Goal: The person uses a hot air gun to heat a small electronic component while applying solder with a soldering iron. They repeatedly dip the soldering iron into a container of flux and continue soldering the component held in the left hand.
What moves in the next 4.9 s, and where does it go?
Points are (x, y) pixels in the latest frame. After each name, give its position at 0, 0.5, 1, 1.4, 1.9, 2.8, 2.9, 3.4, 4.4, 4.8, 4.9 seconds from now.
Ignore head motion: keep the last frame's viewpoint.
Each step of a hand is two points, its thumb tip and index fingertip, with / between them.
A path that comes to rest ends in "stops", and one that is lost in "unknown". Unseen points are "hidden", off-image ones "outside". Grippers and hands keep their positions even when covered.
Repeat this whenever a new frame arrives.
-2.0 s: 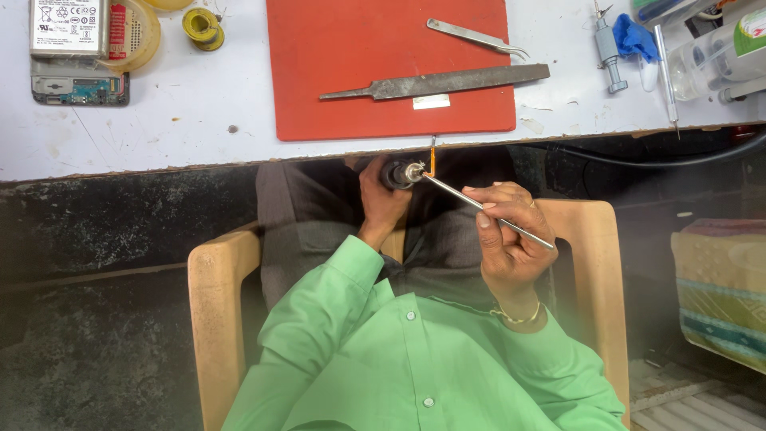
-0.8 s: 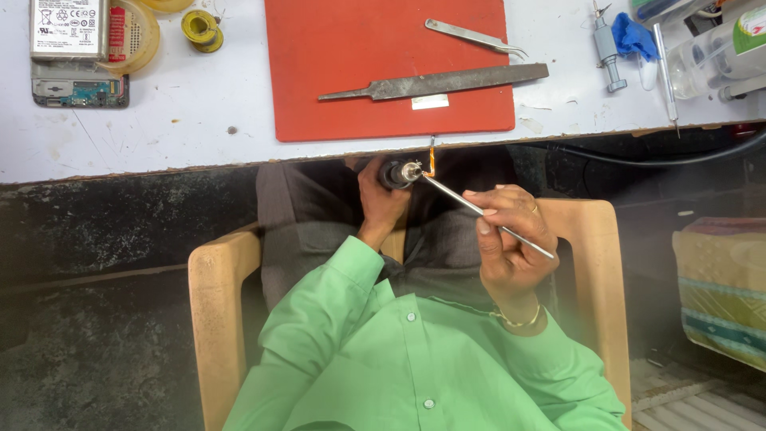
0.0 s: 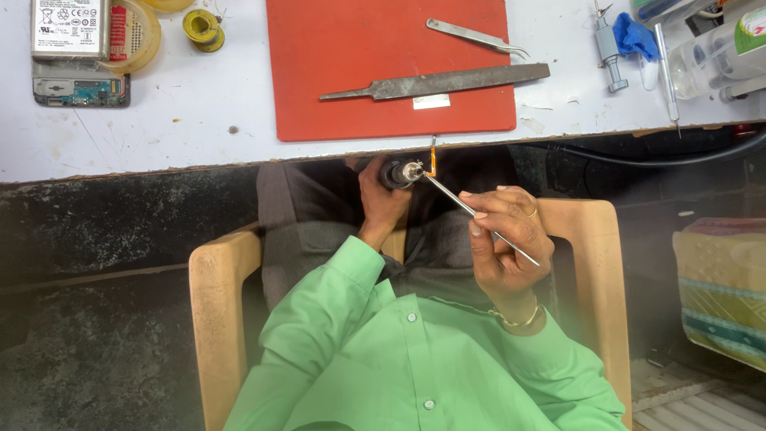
black hot air gun with metal nozzle: (402, 172) (402, 172) (402, 172) (402, 172) (402, 172) (401, 173) (399, 173) (308, 195) (298, 220) (304, 211) (305, 211)
long thin straight metal tool: (481, 220) (485, 221) (490, 215) (489, 214) (489, 214) (495, 214) (503, 212) (577, 216) (480, 236) (453, 233) (454, 233)
left hand: (413, 170)/(401, 163) (413, 172)/(401, 164) (412, 171)/(401, 160) (412, 170)/(401, 160) (413, 170)/(401, 160) (411, 171)/(401, 162) (408, 172)/(399, 162) (349, 176)/(341, 176) (342, 192)/(336, 198) (342, 189)/(334, 190) (342, 189)/(335, 189)
right hand: (470, 218)/(480, 216) (472, 220)/(482, 218) (477, 212)/(485, 212) (476, 212)/(483, 210) (475, 211)/(484, 209) (484, 211)/(493, 209) (492, 211)/(502, 209) (569, 212)/(583, 205) (467, 231)/(473, 226) (442, 230)/(442, 222) (443, 228)/(443, 221)

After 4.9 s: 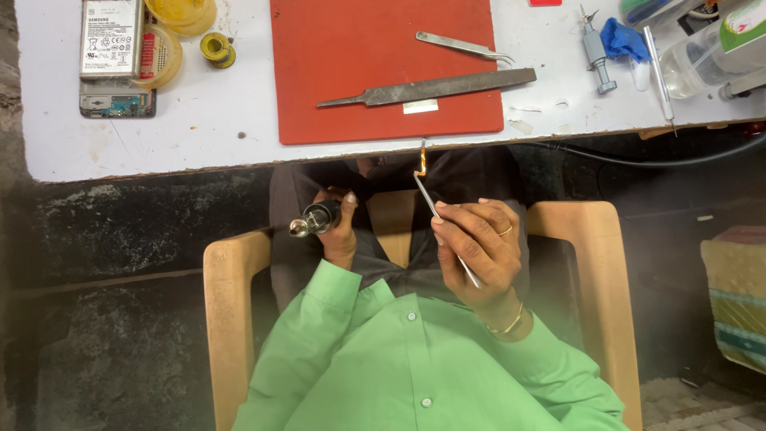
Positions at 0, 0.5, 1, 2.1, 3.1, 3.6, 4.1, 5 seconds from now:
black hot air gun with metal nozzle: (317, 218) (316, 218) (315, 219) (279, 280) outside hidden hidden outside
long thin straight metal tool: (448, 232) (446, 231) hidden (522, 256) outside hidden hidden hidden
left hand: (352, 197)/(345, 197) (351, 197)/(345, 197) (350, 197)/(344, 197) (351, 238)/(343, 240) (504, 192)/(514, 153) (451, 285)/(462, 262) (390, 332)/(397, 326) outside

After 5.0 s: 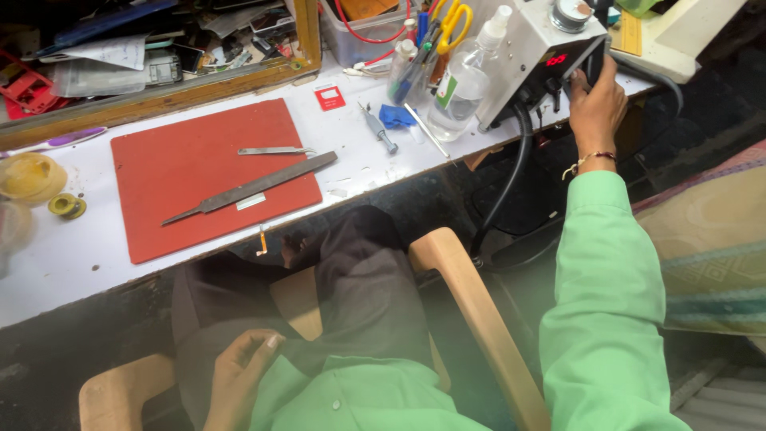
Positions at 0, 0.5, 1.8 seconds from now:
left hand: (275, 343)/(281, 343) (176, 396)/(184, 395) (125, 378)/(129, 378)
right hand: (578, 72)/(603, 53) (610, 79)/(637, 69) (235, 208)/(233, 197)

